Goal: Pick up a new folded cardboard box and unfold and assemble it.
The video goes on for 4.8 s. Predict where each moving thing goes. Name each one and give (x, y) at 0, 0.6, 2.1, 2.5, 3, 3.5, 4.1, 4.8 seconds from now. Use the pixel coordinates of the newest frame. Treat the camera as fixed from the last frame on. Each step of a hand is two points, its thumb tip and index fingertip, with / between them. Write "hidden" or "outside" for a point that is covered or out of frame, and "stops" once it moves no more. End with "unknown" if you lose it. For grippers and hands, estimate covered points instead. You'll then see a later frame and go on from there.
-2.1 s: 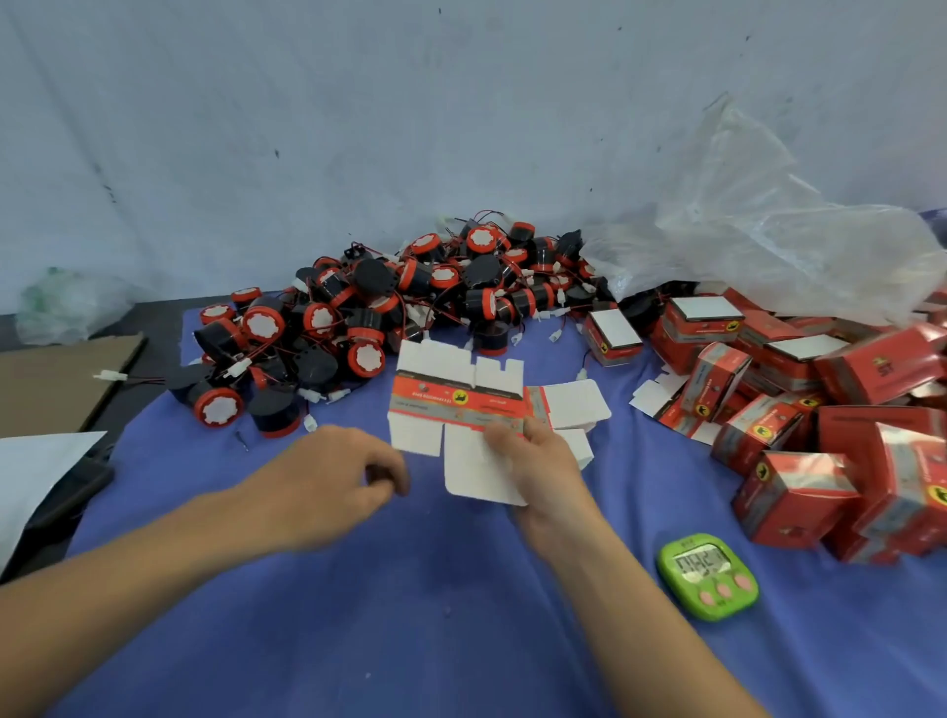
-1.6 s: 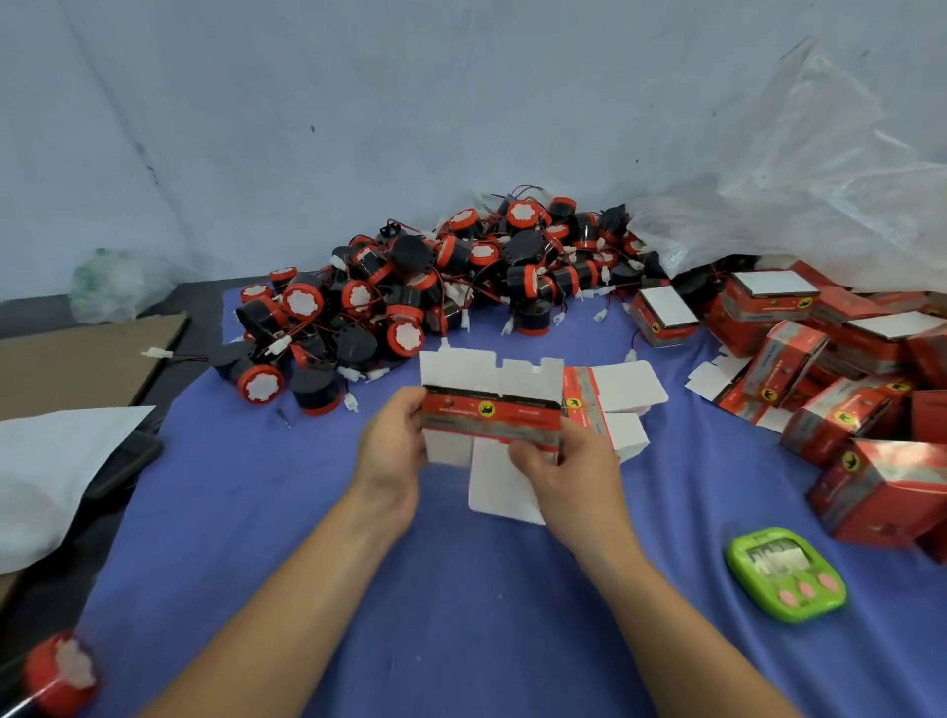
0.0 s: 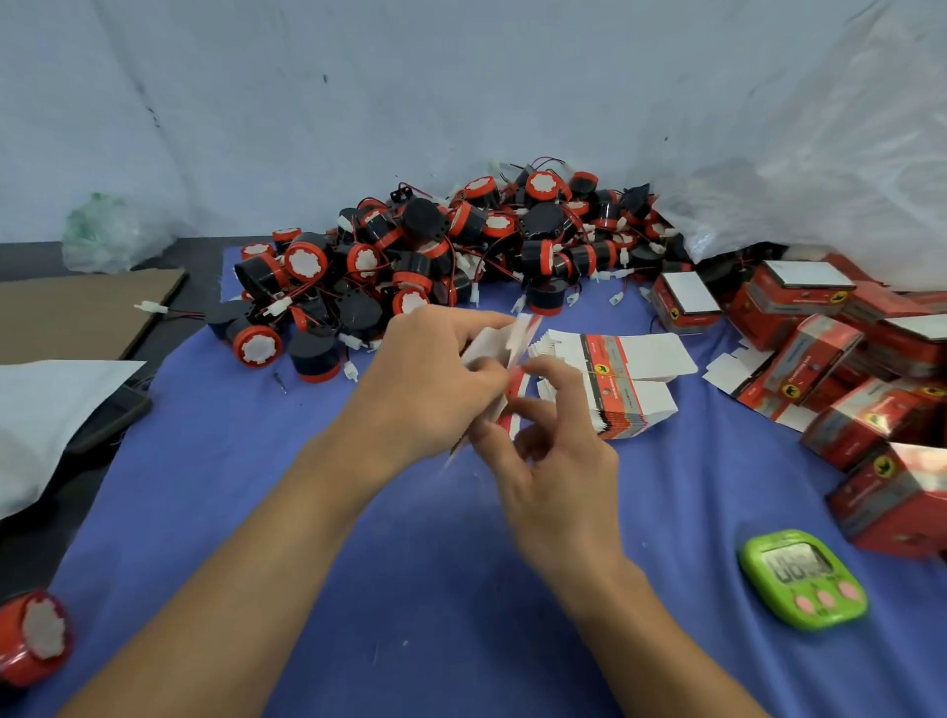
red and white cardboard box: (503, 382) (494, 385) (473, 415) (474, 417) (496, 425) (460, 430) (451, 446) (451, 464)
left hand: (486, 362)/(530, 340) (476, 373)/(499, 369) (443, 386)/(483, 378) (424, 382)/(467, 377) (480, 422)/(496, 382) (433, 408)/(458, 400) (423, 409)/(455, 399) (429, 446)/(452, 425)
right hand: (472, 426)/(507, 369) (464, 442)/(471, 371) (511, 410)/(518, 433) (499, 411)/(501, 355) (517, 422)/(507, 402) (508, 410)/(472, 390) (485, 424)/(469, 412) (481, 427)/(464, 422)

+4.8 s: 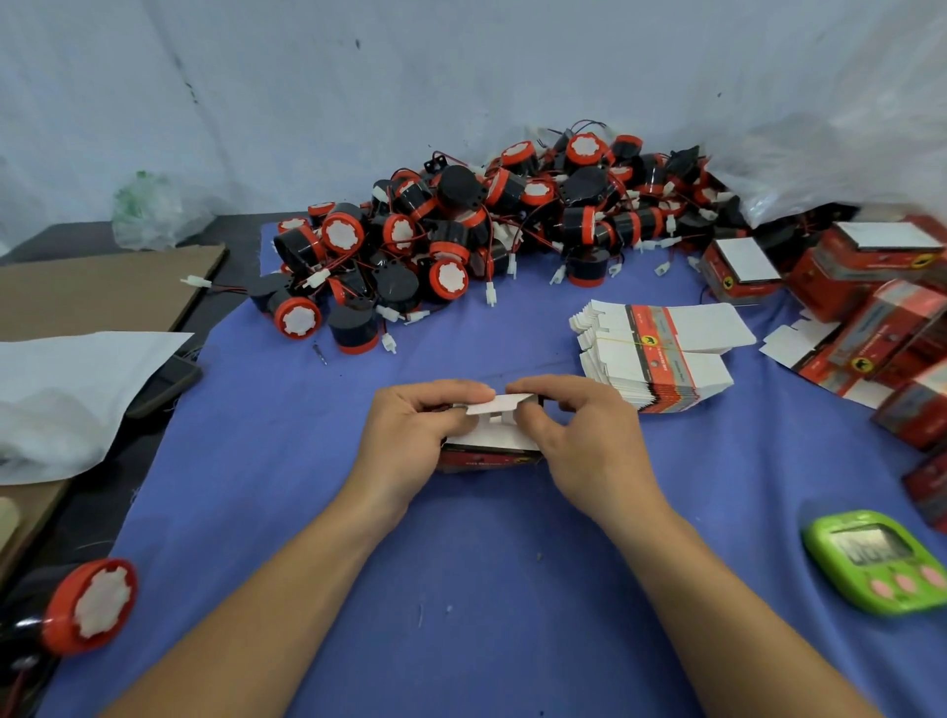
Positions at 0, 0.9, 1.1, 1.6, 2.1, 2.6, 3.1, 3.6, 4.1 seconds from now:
red and white cardboard box: (493, 434) (487, 433) (486, 436) (483, 442) (497, 410) (504, 426) (504, 424) (509, 430) (539, 372)
left hand: (470, 416)/(495, 394) (468, 402)/(488, 379) (472, 415)/(487, 374) (457, 390)/(480, 366) (472, 404)/(468, 333) (494, 429)/(482, 414) (461, 438)/(482, 427) (464, 449)/(481, 450) (517, 409)/(495, 352)
right hand: (524, 397)/(506, 392) (510, 403)/(500, 393) (504, 404)/(499, 401) (513, 400)/(511, 429) (514, 431)/(504, 371) (546, 446)/(537, 435) (536, 461)/(512, 433) (521, 465)/(523, 458) (549, 399)/(524, 376)

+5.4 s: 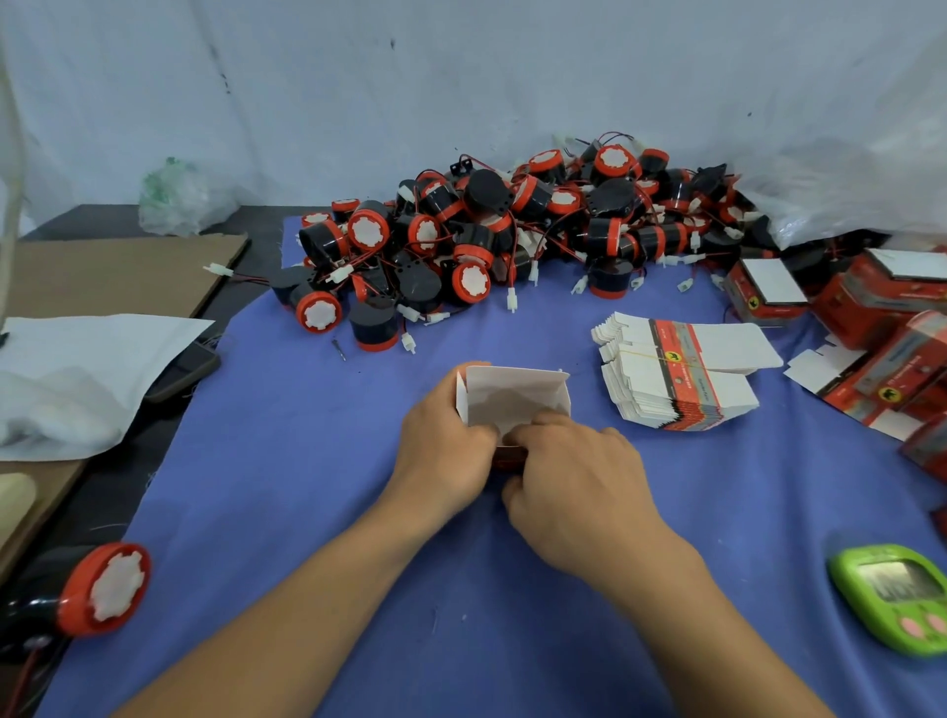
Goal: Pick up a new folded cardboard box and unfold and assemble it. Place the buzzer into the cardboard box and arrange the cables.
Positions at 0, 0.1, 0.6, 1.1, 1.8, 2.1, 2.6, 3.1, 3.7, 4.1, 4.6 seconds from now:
red and white cardboard box: (512, 417) (510, 417) (464, 390) (465, 387) (472, 388) (471, 389) (469, 397) (474, 399) (509, 432) (518, 431) (511, 428)
black and red wired buzzer: (473, 244) (473, 244) (473, 244) (470, 242) (531, 292) (705, 254) (524, 485) (508, 505) (453, 425) (511, 393) (499, 420)
black and red wired buzzer: (471, 281) (471, 281) (471, 281) (471, 281) (491, 295) (556, 343) (567, 345) stops
left hand: (478, 425)/(500, 367) (477, 417)/(495, 369) (439, 386)/(437, 349) (439, 386)/(439, 354) (444, 387)/(446, 356) (447, 391)/(453, 360) (439, 396)/(448, 369) (453, 393)/(456, 376) (487, 456)/(483, 382) (501, 431)/(518, 373) (507, 407)/(506, 368)
right hand: (513, 466)/(506, 456) (511, 466)/(502, 452) (540, 391)/(531, 353) (454, 304)/(445, 255) (537, 293)/(554, 252) (717, 210)/(701, 216) (515, 431)/(537, 472) (532, 542)/(500, 482) (468, 471)/(468, 396) (536, 426)/(527, 383) (537, 439)/(512, 416)

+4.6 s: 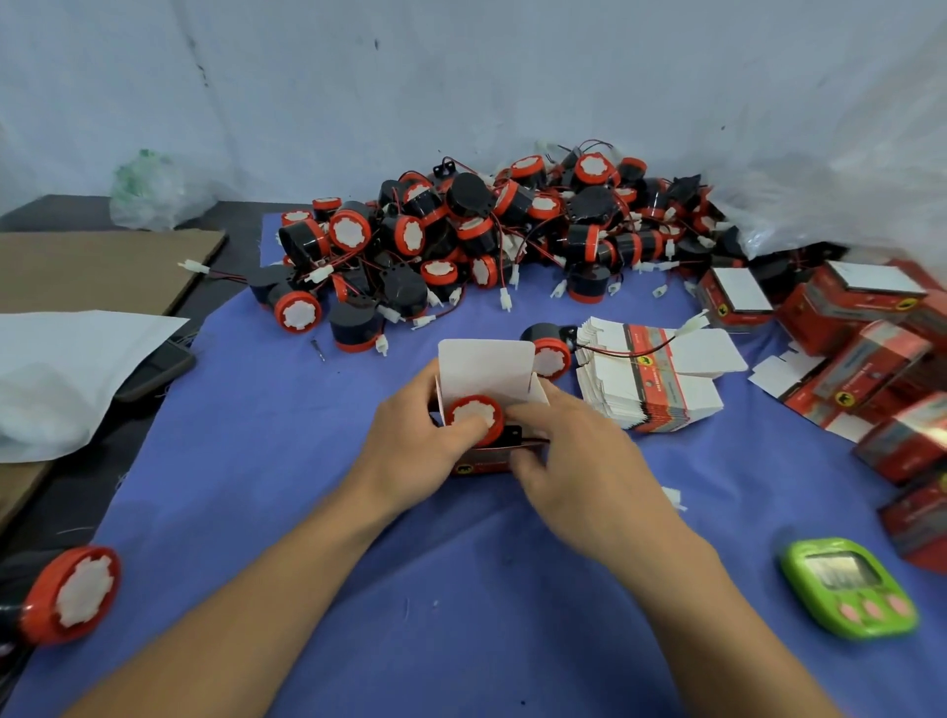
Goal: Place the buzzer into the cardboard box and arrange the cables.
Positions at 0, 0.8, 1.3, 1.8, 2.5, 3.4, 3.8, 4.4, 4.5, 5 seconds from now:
left hand: (485, 409)/(484, 371) (488, 416)/(497, 392) (492, 421)/(501, 394) (492, 426)/(499, 394) (491, 427)/(498, 395) (492, 430)/(498, 404) (490, 430)/(498, 395) (489, 437)/(498, 407) (488, 437)/(497, 410) (490, 428)/(495, 382)
right hand: (514, 441)/(490, 418) (483, 414)/(454, 405) (541, 441)/(519, 418) (551, 444)/(535, 439) (541, 446)/(510, 426) (543, 394)/(538, 373) (534, 419)/(526, 427) (533, 427)/(521, 467) (544, 426)/(513, 396) (524, 434)/(514, 393)

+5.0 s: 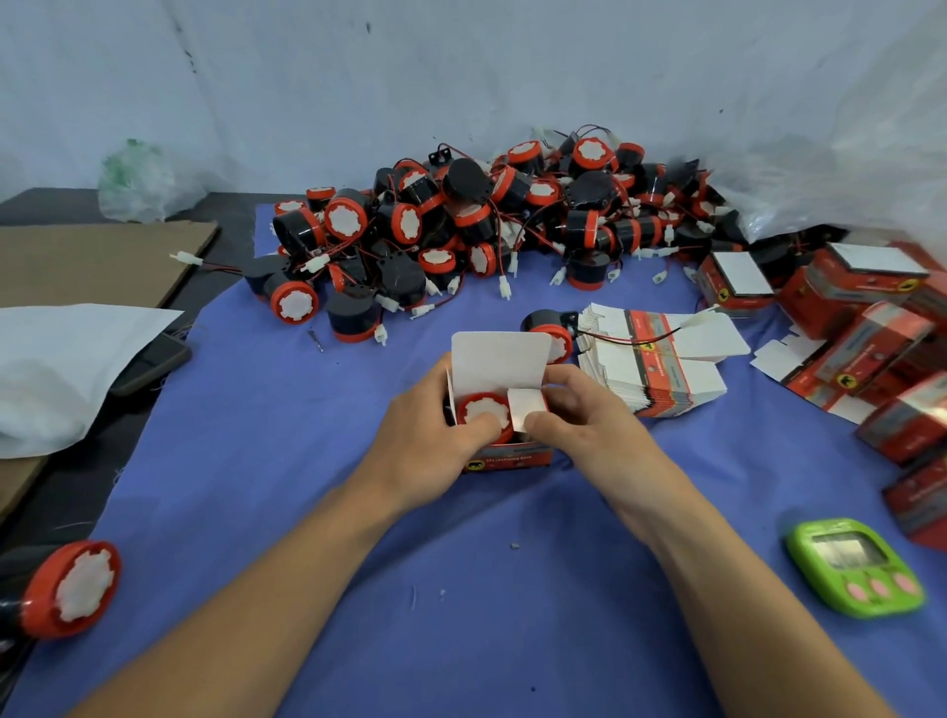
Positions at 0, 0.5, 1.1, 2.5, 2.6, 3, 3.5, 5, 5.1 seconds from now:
red and white cardboard box: (502, 422) (505, 423) (502, 427) (506, 429) (506, 429) (506, 440) (503, 450) (513, 463) (512, 463)
black and red wired buzzer: (484, 417) (485, 417) (485, 422) (491, 417) (491, 417) (493, 446) (489, 455) hidden hidden
left hand: (493, 415)/(497, 369) (493, 406)/(487, 363) (497, 419)/(487, 356) (470, 368)/(501, 367) (463, 369)/(503, 371) (492, 421)/(512, 383) (495, 423)/(503, 400) (500, 458)/(513, 416) (506, 469)/(515, 418)
right hand: (527, 421)/(516, 379) (525, 412)/(521, 396) (521, 401)/(517, 390) (530, 381)/(532, 403) (532, 381)/(536, 406) (527, 397)/(514, 390) (523, 428)/(507, 404) (527, 456)/(518, 416) (529, 464)/(519, 419)

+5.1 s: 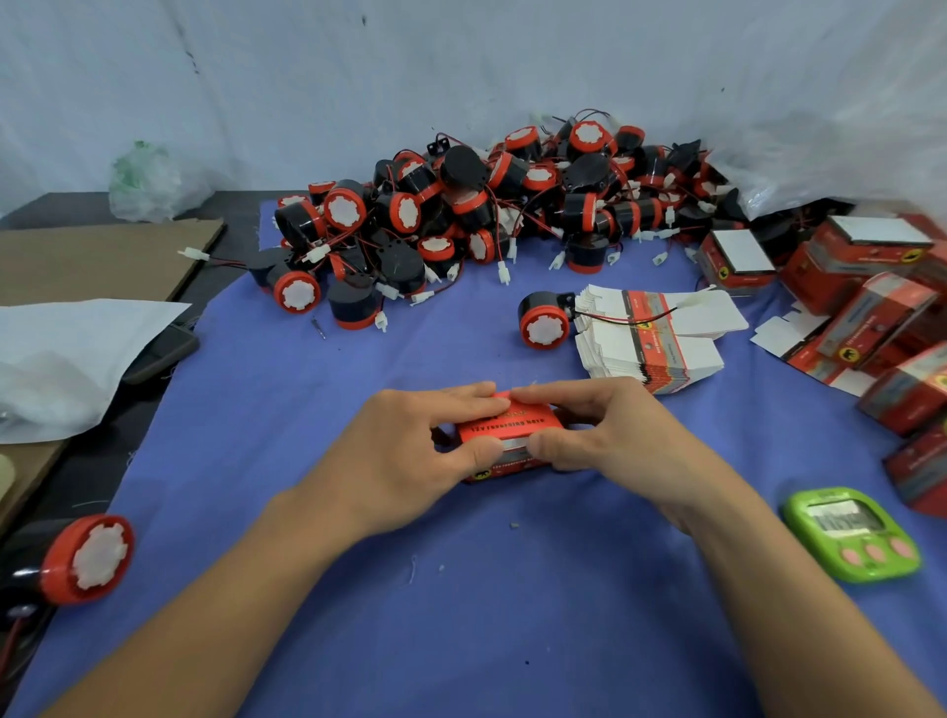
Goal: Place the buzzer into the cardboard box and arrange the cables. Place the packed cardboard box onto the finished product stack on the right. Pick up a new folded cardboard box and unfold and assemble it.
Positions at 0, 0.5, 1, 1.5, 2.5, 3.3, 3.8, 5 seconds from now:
red and white cardboard box: (509, 440) (509, 419) (517, 411) (496, 409) outside outside stops
flat red and white cardboard box: (653, 333) (653, 333) (653, 333) (653, 333) (653, 333) (653, 333) (670, 322) (671, 318)
left hand: (500, 442)/(509, 393) (489, 431)/(510, 400) (488, 431)/(515, 400) (483, 447)/(482, 383) (863, 282)/(834, 258) (607, 336)/(616, 341) (644, 299)/(649, 337) (631, 325)/(636, 332)
right hand: (524, 439)/(514, 395) (521, 410)/(512, 377) (530, 403)/(522, 363) (530, 431)/(513, 388) outside/(921, 295) (699, 366)/(664, 360) (737, 339)/(676, 336) (655, 349)/(704, 296)

